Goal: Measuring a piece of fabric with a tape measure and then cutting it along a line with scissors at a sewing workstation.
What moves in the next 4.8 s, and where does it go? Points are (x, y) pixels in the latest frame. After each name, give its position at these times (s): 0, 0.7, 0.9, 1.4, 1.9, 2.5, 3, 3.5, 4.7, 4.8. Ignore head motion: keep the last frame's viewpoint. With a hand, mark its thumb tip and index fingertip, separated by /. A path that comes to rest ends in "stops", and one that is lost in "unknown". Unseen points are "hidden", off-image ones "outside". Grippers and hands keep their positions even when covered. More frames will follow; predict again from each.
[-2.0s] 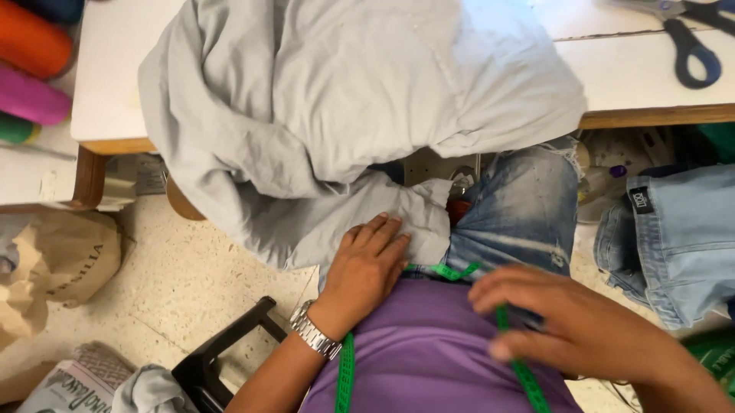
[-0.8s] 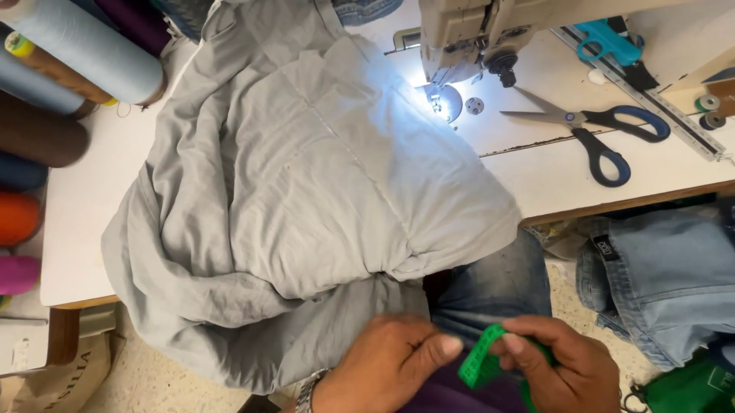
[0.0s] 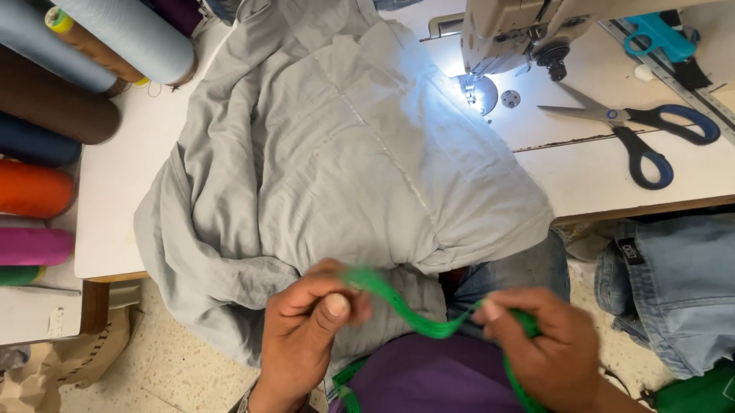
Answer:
light gray fabric garment: (333, 178) (333, 178) (333, 178) (342, 140) (343, 146) (355, 179) (348, 174) (354, 161) (332, 170) (332, 170)
green tape measure: (431, 327) (447, 325) (467, 329) (463, 322) (464, 316) (474, 316) (454, 293) (484, 299) (516, 353) (517, 357)
left hand: (361, 308)/(370, 293) (419, 326)/(409, 303) (408, 309)/(417, 295) (423, 195)/(405, 146) (397, 181)/(387, 143) (379, 91)/(351, 97) (372, 80)/(347, 87) (439, 244)/(430, 231) (415, 320)/(416, 312) (422, 317)/(423, 309)
right hand: (499, 305)/(501, 290) (443, 344)/(433, 335) (464, 286)/(460, 285) (452, 245)/(438, 281) (455, 256)/(446, 294) (456, 262)/(468, 301) (451, 261)/(470, 307) (480, 236)/(461, 272) (455, 291)/(455, 276) (471, 295)/(458, 291)

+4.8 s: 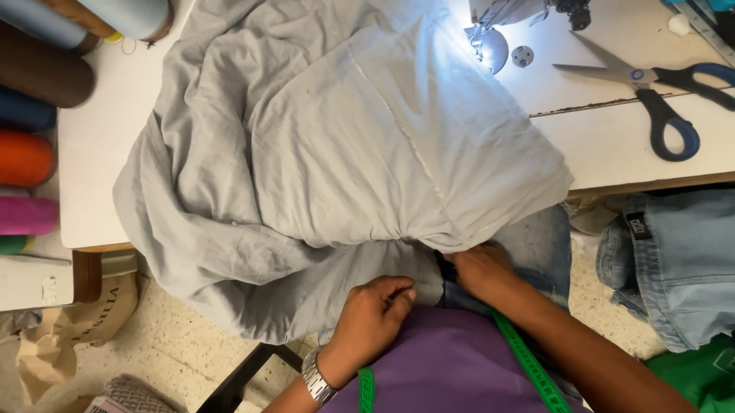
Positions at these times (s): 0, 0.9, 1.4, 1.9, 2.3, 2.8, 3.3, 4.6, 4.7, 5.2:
green tape measure: (508, 330) (453, 315) (430, 285) (423, 273) (426, 267) (428, 267) (443, 273) (406, 279) stops
left hand: (411, 291)/(412, 283) (406, 254)/(420, 236) (377, 183)/(389, 166) (380, 163)/(396, 154) (385, 156)/(405, 150) (397, 157)/(406, 154) (418, 165)/(430, 149) (403, 160)/(422, 129) (403, 161)/(421, 130) (410, 169)/(426, 135)
right hand: (465, 268)/(453, 264) (431, 251)/(426, 230) (425, 142)/(419, 140) (427, 137)/(423, 135) (431, 139)/(424, 136) (435, 136)/(434, 130) (467, 137)/(461, 141) (438, 132)/(428, 116) (440, 132)/(428, 116) (440, 133)/(433, 125)

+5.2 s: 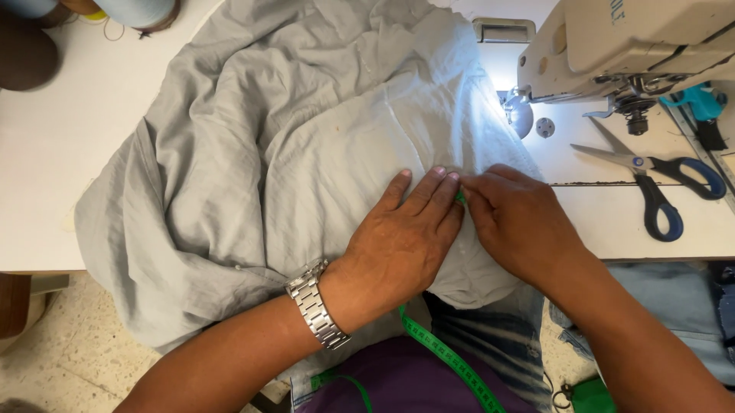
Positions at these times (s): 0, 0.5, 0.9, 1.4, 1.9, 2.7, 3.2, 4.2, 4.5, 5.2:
light gray fabric garment: (322, 166) (322, 166) (322, 166) (329, 151) (337, 171) stops
green tape measure: (434, 344) (438, 349) (444, 353) (447, 346) (498, 348) (495, 348) (493, 350) (496, 350) (496, 353) (478, 353)
small white chalk piece: hidden hidden (503, 174) (493, 175) (498, 178) (507, 259) (498, 246) (490, 256) (492, 250) hidden
left hand: (445, 232)/(462, 200) (444, 231)/(464, 199) (436, 226)/(462, 201) (415, 186)/(434, 172) (465, 247)/(479, 240) (455, 249)/(459, 243) (459, 257)/(466, 247) (466, 252)/(462, 258) (473, 256)/(471, 261) (473, 263)/(483, 238)
right hand: (473, 196)/(461, 184) (471, 196)/(459, 188) (503, 189)/(490, 174) (502, 174)/(491, 161) (508, 179)/(499, 166) (514, 258)/(514, 244) (505, 247)/(503, 233) (500, 262)/(499, 253) (500, 252)/(497, 241) (490, 242)/(482, 231)

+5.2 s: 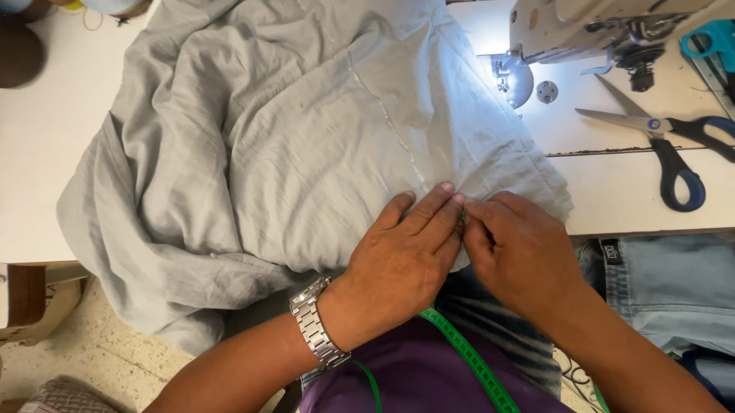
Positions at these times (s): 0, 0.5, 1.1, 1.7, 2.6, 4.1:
light gray fabric garment: (310, 155) (310, 155) (310, 155) (311, 154) (294, 143) (294, 143)
green tape measure: (454, 338) (448, 329) (447, 343) (431, 342) (402, 277) (395, 278)
small white chalk piece: hidden hidden (510, 187) (478, 234) (416, 113) hidden
left hand: (449, 244)/(462, 217) (446, 243)/(463, 221) (448, 246)/(463, 226) (409, 181)/(416, 169) (387, 145)/(399, 128) (385, 150)/(403, 119)
right hand: (474, 221)/(465, 210) (478, 225)/(470, 216) (516, 206)/(507, 192) (493, 234)/(479, 224) (426, 119)/(416, 108) (424, 121)/(424, 136)

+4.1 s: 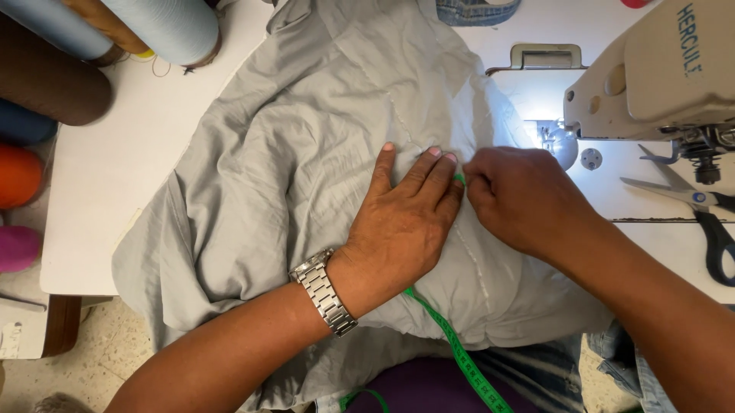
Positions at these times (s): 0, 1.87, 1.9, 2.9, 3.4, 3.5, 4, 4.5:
light gray fabric garment: (345, 189) (357, 205) (359, 204) (360, 218) stops
green tape measure: (448, 333) (423, 278) (424, 278) (420, 277) (421, 279) (422, 278) (422, 280) (424, 288)
left hand: (442, 206)/(459, 178) (393, 123)/(410, 109) (395, 126)/(411, 111) (408, 135)/(407, 125) (402, 133)/(390, 143) (398, 135)/(387, 145) (400, 136)/(397, 136) (413, 139)/(407, 140)
right hand: (476, 178)/(473, 191) (477, 229)/(461, 224) (477, 230)/(463, 226) (473, 229)/(465, 223) (476, 227)/(467, 223) (477, 226)/(468, 222) (476, 227)/(466, 221) (445, 115)/(437, 110)

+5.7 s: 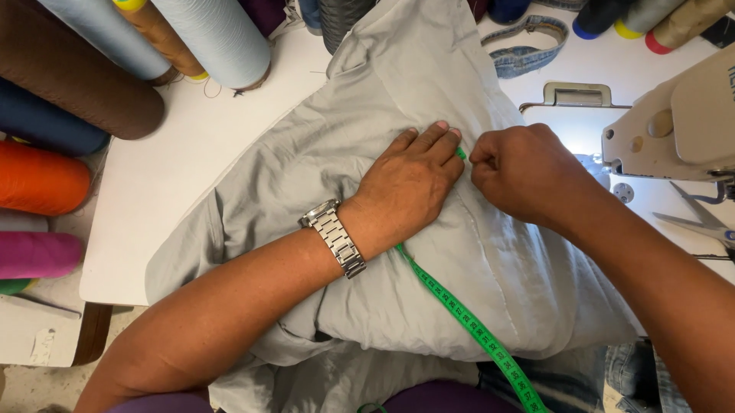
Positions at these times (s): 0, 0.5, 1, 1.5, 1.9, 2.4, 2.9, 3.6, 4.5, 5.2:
light gray fabric garment: (385, 247) (385, 247) (385, 247) (385, 247) (406, 219) (401, 247) (401, 238) stops
green tape measure: (456, 309) (459, 308) (458, 310) (460, 311) (462, 320) (435, 312) (415, 274) (414, 274) (426, 300) (430, 313)
small white chalk piece: hidden hidden hidden (497, 171) (503, 225) (499, 187) (449, 173) (446, 182) (467, 135) hidden
left hand: (451, 169)/(456, 162) (451, 170)/(457, 162) (450, 169)/(455, 162) (447, 169)/(445, 162) (434, 162)/(423, 158) (439, 154)/(436, 162) (426, 153)/(438, 148) (422, 151)/(431, 144) (443, 155)/(433, 165) (444, 164)/(443, 157)
right hand: (484, 160)/(474, 166) (477, 142)/(468, 150) (479, 144)/(470, 152) (507, 173)/(497, 164) (513, 229)/(508, 228) (508, 186)/(500, 172) (462, 172)/(447, 171) (455, 177)/(448, 180) (474, 134)/(468, 130) (467, 138)/(455, 140)

